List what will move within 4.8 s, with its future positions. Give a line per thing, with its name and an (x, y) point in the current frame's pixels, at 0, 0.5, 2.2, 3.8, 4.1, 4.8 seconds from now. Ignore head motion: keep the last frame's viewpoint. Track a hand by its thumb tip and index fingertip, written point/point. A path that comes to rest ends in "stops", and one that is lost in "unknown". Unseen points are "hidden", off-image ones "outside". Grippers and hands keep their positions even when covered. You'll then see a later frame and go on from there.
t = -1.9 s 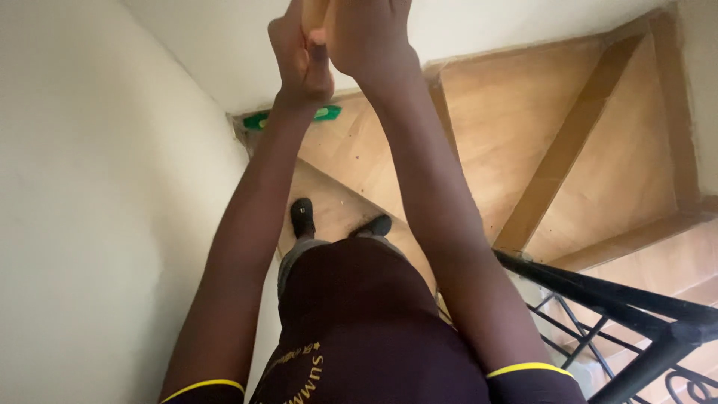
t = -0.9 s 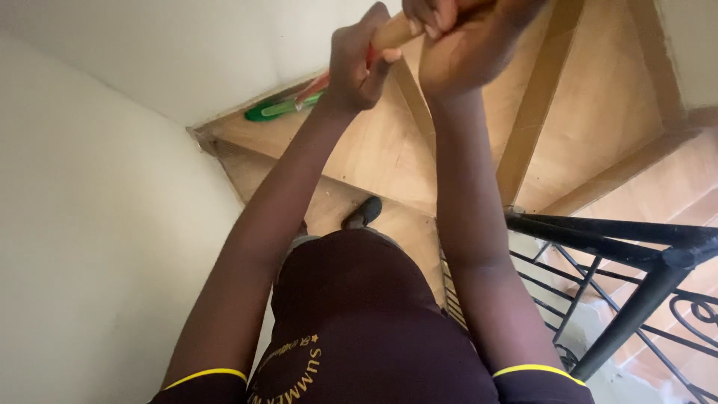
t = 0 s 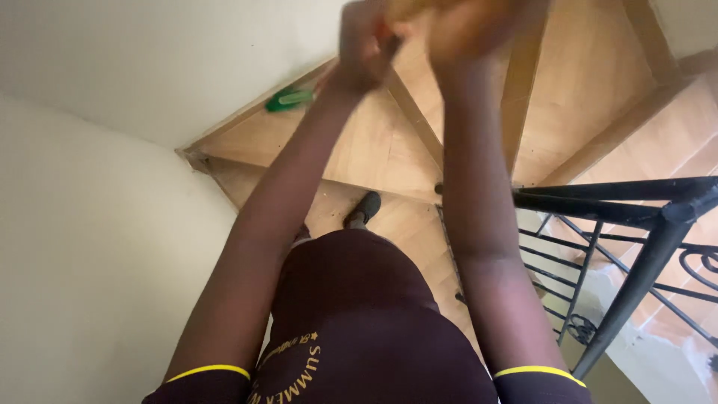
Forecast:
broom with green head and red wooden handle: (381, 31) (398, 54) (474, 82) (521, 115) (442, 118) (425, 189)
left hand: (412, 28)/(400, 17) (421, 57)/(421, 50) (514, 97)/(491, 75) (547, 125)/(516, 127) (466, 130)/(458, 103) (423, 198)/(417, 192)

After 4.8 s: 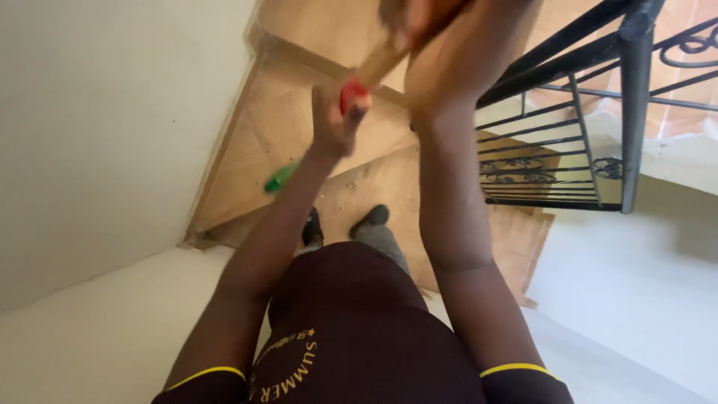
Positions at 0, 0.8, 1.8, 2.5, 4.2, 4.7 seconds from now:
broom with green head and red wooden handle: (351, 94) (430, 31) outside outside outside outside
left hand: (359, 104)/(360, 102) (442, 23)/(423, 40) outside outside outside outside
right hand: outside/(427, 25) outside outside outside unknown

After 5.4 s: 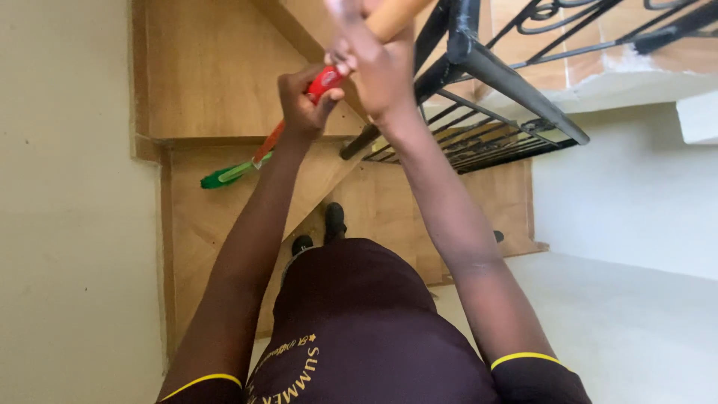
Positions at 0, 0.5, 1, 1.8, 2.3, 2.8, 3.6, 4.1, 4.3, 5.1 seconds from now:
broom with green head and red wooden handle: (323, 82) (363, 97) (361, 124) (368, 145) (340, 120) (395, 161) (391, 169) (385, 147) (379, 124) (351, 103)
left hand: (343, 91)/(334, 78) (376, 107)/(370, 99) (373, 132)/(374, 125) (382, 150)/(376, 128) (351, 117)/(347, 92) (413, 157)/(399, 140) (402, 161)/(400, 134) (397, 143)/(390, 104) (390, 120)/(387, 90) (368, 100)/(361, 77)
right hand: (347, 7)/(342, 31) (391, 19)/(394, 60) (372, 54)/(375, 83) (401, 77)/(404, 87) (426, 117)/(359, 102) (537, 179)/(456, 117) (457, 133)/(425, 114) (464, 177)/(428, 114) (456, 121)/(405, 89) (421, 85)/(375, 63)

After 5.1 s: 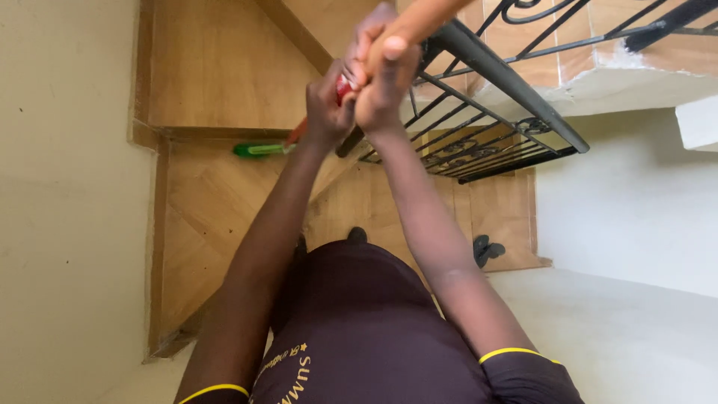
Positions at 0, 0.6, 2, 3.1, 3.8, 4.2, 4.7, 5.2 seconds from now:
broom with green head and red wooden handle: (343, 86) (356, 76) (327, 102) (469, 121) (498, 104) (533, 101) (537, 104) (517, 90)
left hand: (360, 87)/(355, 70) (371, 78)/(367, 59) (340, 105)/(339, 85) (477, 125)/(475, 100) (501, 113)/(485, 100) (537, 114)/(518, 103) (547, 116)/(527, 96) (530, 95)/(520, 88)
right hand: (397, 53)/(362, 45) (419, 42)/(380, 36) (385, 85)/(339, 71) (645, 72)/(527, 92) (641, 53)/(541, 71) (717, 69)/(609, 65) outside/(634, 74) (650, 50)/(586, 63)

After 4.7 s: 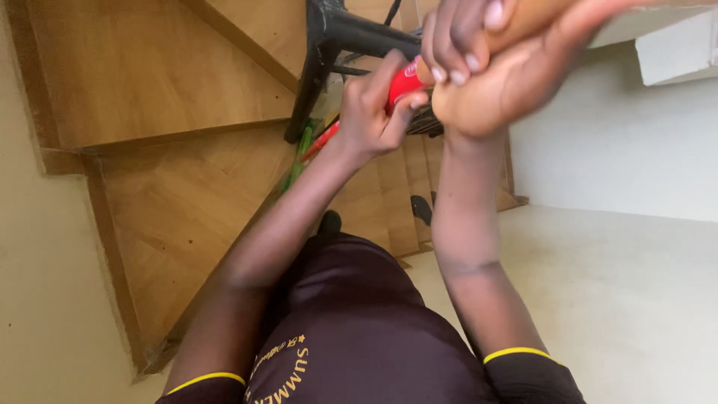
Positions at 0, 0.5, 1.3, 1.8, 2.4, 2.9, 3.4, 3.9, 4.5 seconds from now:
broom with green head and red wooden handle: (404, 83) (396, 63) (410, 70) (408, 60) (409, 78) (406, 58) (409, 83) (402, 66) (424, 81)
left hand: (423, 94)/(407, 69) (408, 68)/(408, 57) (428, 79)/(416, 53) (419, 72)/(423, 54) (425, 87)/(410, 68) (416, 65)/(430, 41) (430, 89)/(408, 75) (412, 78)/(419, 54) (436, 95)/(436, 61)
right hand: (625, 6)/(491, 37) outside/(464, 21) outside/(493, 45) outside/(483, 31) outside/(482, 58) (514, 3)/(463, 36) (556, 8)/(481, 58) outside/(465, 41) (645, 32)/(521, 38)

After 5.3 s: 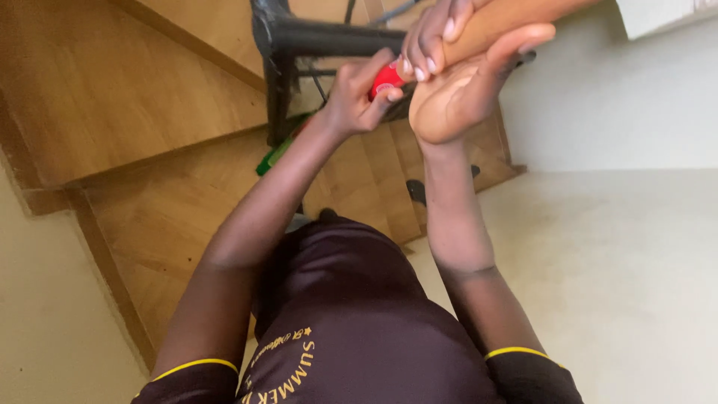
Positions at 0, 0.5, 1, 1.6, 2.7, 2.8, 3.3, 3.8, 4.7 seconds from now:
broom with green head and red wooden handle: (387, 80) (376, 91) (268, 29) (84, 118) outside outside outside outside outside
left hand: (403, 92)/(395, 68) (398, 100)/(380, 71) (286, 35)/(290, 22) (119, 109)/(142, 76) outside outside outside outside outside
right hand: (552, 47)/(447, 42) (613, 16)/(465, 41) outside outside outside outside outside outside unknown

